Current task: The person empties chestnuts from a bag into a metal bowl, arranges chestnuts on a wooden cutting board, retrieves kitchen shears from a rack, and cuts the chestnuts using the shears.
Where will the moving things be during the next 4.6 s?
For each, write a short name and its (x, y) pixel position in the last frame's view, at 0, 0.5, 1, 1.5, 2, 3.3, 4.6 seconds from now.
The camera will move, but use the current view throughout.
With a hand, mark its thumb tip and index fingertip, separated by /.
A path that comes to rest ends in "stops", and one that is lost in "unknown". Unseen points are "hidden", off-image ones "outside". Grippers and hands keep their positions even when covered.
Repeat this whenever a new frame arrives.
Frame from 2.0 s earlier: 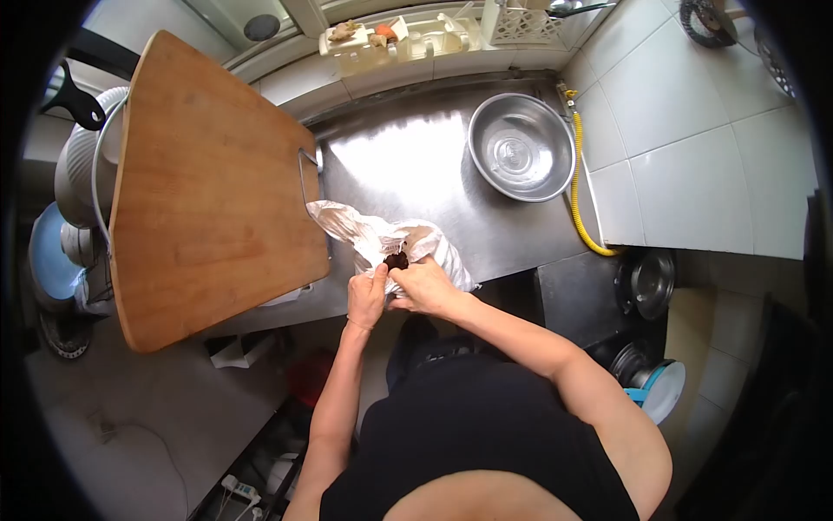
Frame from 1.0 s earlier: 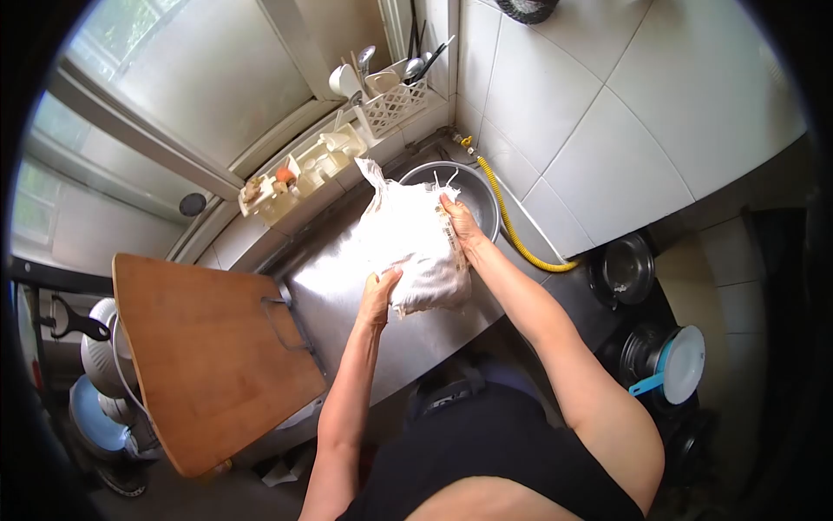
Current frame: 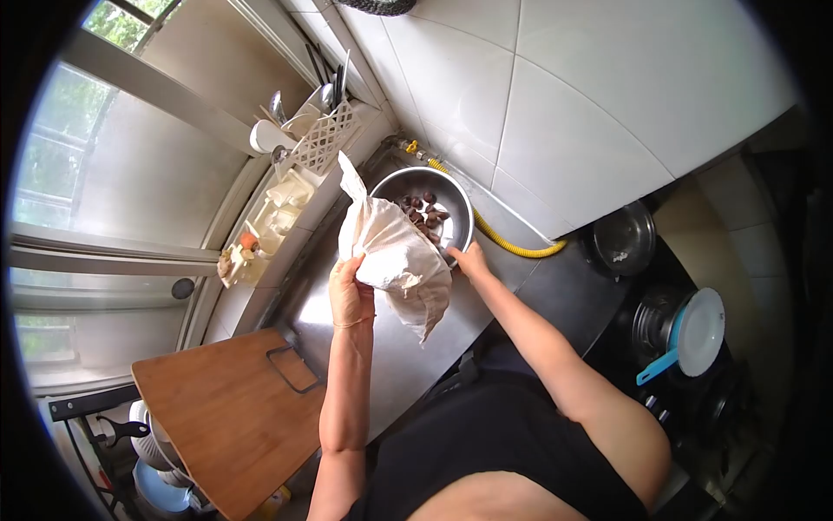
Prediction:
white woven sack: (397, 258) (363, 314) (349, 331) (326, 357) (321, 350) (329, 310) (334, 315)
round metal bowl: (423, 219) (398, 275) (386, 288) stops
left hand: (357, 255)/(362, 240) (326, 322)/(329, 303) (352, 339)/(350, 327) (315, 340)/(329, 338) (340, 363)/(357, 371) (292, 295)/(298, 286) (306, 321)/(301, 314)
right hand: (451, 247)/(460, 237) (422, 304)/(428, 287) (373, 363)/(378, 338) (325, 348)/(331, 349) (304, 335)/(314, 340) (299, 283)/(289, 290) (295, 304)/(296, 306)

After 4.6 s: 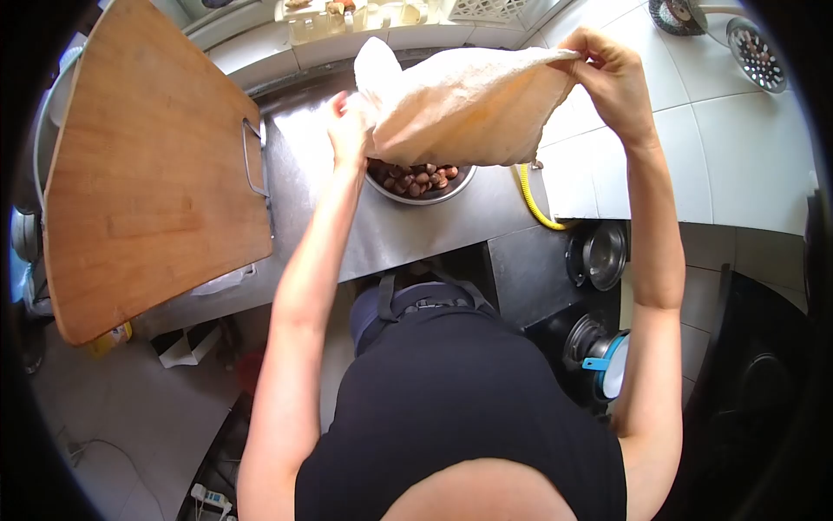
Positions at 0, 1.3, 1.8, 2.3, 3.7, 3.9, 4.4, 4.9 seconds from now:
white woven sack: (462, 107) (457, 108) (474, 79) (477, 97) (316, 191) stops
left hand: (360, 103)/(350, 96) (561, 182)/(565, 193) (582, 169)/(585, 181) (568, 217)/(572, 226) (356, 204)/(344, 176) (357, 115)/(360, 101) (368, 80)/(380, 73) (373, 78)/(373, 68)
right hand: (558, 58)/(556, 60) outside outside outside (541, 162)/(543, 155) (501, 141)/(508, 127) (536, 144)/(535, 130) (523, 154)/(525, 141)

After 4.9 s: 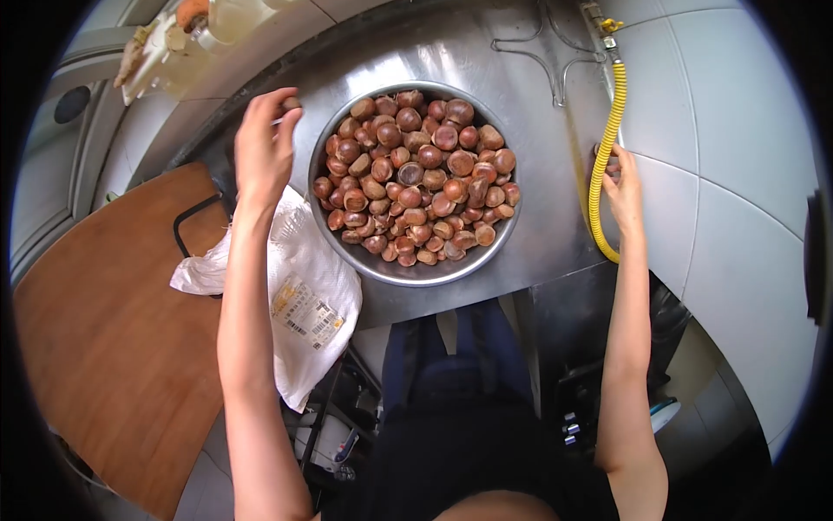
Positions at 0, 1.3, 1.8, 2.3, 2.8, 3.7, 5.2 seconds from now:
white woven sack: (297, 297) (297, 297) (297, 297) (297, 297) (297, 297) (298, 430) (411, 509)
brown chestnut: (609, 163) (486, 312) (459, 239) (474, 232) hidden hidden hidden
left hand: (297, 112)/(292, 90) (406, 267)/(397, 248) (414, 187)/(408, 168) (381, 328)/(361, 297) (401, 316)/(364, 275) (254, 456)/(250, 451) (423, 507)/(434, 510)
right hand: (600, 170)/(605, 148) (474, 324)/(484, 287) (450, 246)/(462, 228) (468, 242)/(472, 222) (453, 222)/(464, 189) (271, 420)/(292, 419) (409, 514)/(409, 511)

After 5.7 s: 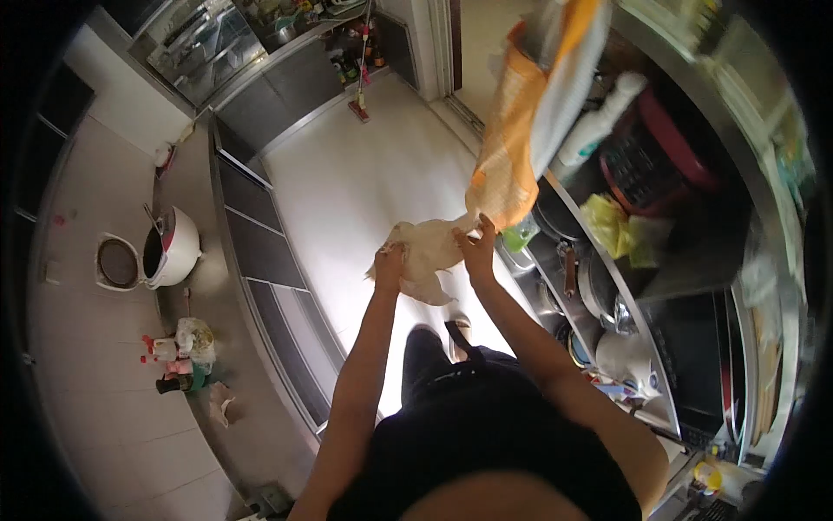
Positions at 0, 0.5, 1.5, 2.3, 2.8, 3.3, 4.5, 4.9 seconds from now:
white woven sack: (427, 255) (411, 129) (462, 176) (463, 335) (529, 441) (540, 456) outside outside
left hand: (402, 246)/(405, 248) (393, 132)/(393, 135) (453, 163)/(460, 179) (494, 318)/(493, 321) (523, 433)/(534, 424) (564, 454)/(558, 463) outside outside
right hand: (455, 234)/(476, 218) (423, 102)/(427, 99) (464, 175)/(469, 181) (436, 358)/(435, 356) (509, 477)/(517, 466) (538, 475)/(537, 472) outside outside

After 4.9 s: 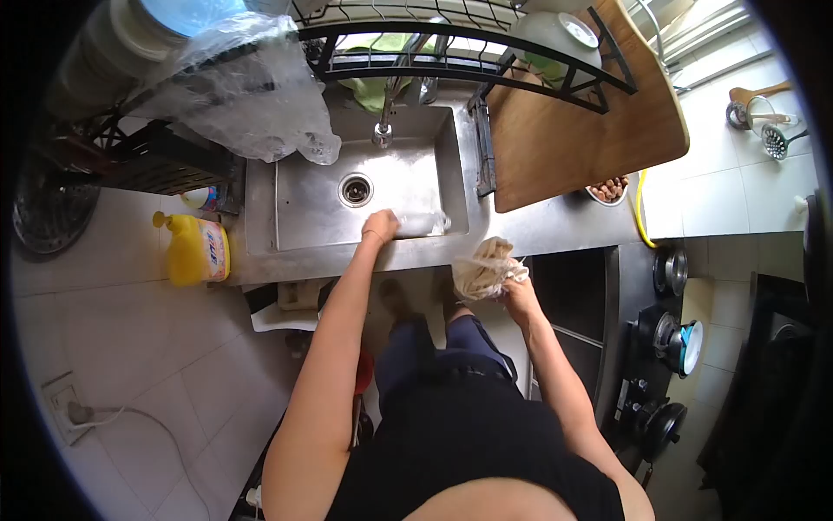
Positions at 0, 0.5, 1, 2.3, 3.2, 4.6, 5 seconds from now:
white woven sack: (488, 270) (445, 260) (441, 245) (287, 313) (287, 301) stops
clear plastic bag: (419, 224) (359, 218) (365, 237) (269, 318) (272, 314) (286, 306) (286, 306)
left hand: (400, 224)/(392, 221) (345, 235)/(346, 242) (352, 255)/(341, 258) (282, 313)/(290, 321) (238, 310)/(256, 315) (375, 136)/(379, 131) (349, 149)/(363, 158)
right hand: (497, 274)/(496, 257) (456, 257)/(444, 237) (452, 237)/(434, 225) (307, 315)/(298, 303) (317, 358)/(303, 328) (423, 92)/(420, 90) (371, 145)/(366, 146)

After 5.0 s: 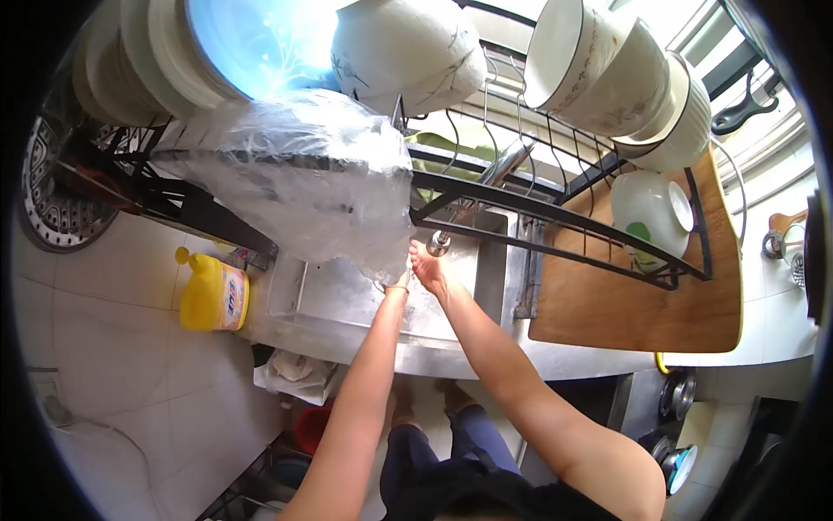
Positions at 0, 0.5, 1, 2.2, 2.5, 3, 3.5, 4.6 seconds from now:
round metal bowl: (640, 317) (640, 317) (640, 317) (640, 317) (644, 297) (638, 330) (647, 326) (683, 320)
left hand: (397, 242)/(409, 256) (416, 235)/(425, 236) (429, 250)/(425, 254) (450, 386)/(454, 376) (597, 346)/(599, 341) (611, 294)/(604, 291) (626, 297)/(622, 293) (664, 316)/(653, 303)
right hand: (421, 243)/(414, 242) (442, 239)/(432, 242) (437, 244)/(436, 248) (647, 337)/(641, 336) (645, 324)/(643, 327) (647, 365)/(639, 367) (656, 360)/(651, 359) (691, 359)/(687, 353)

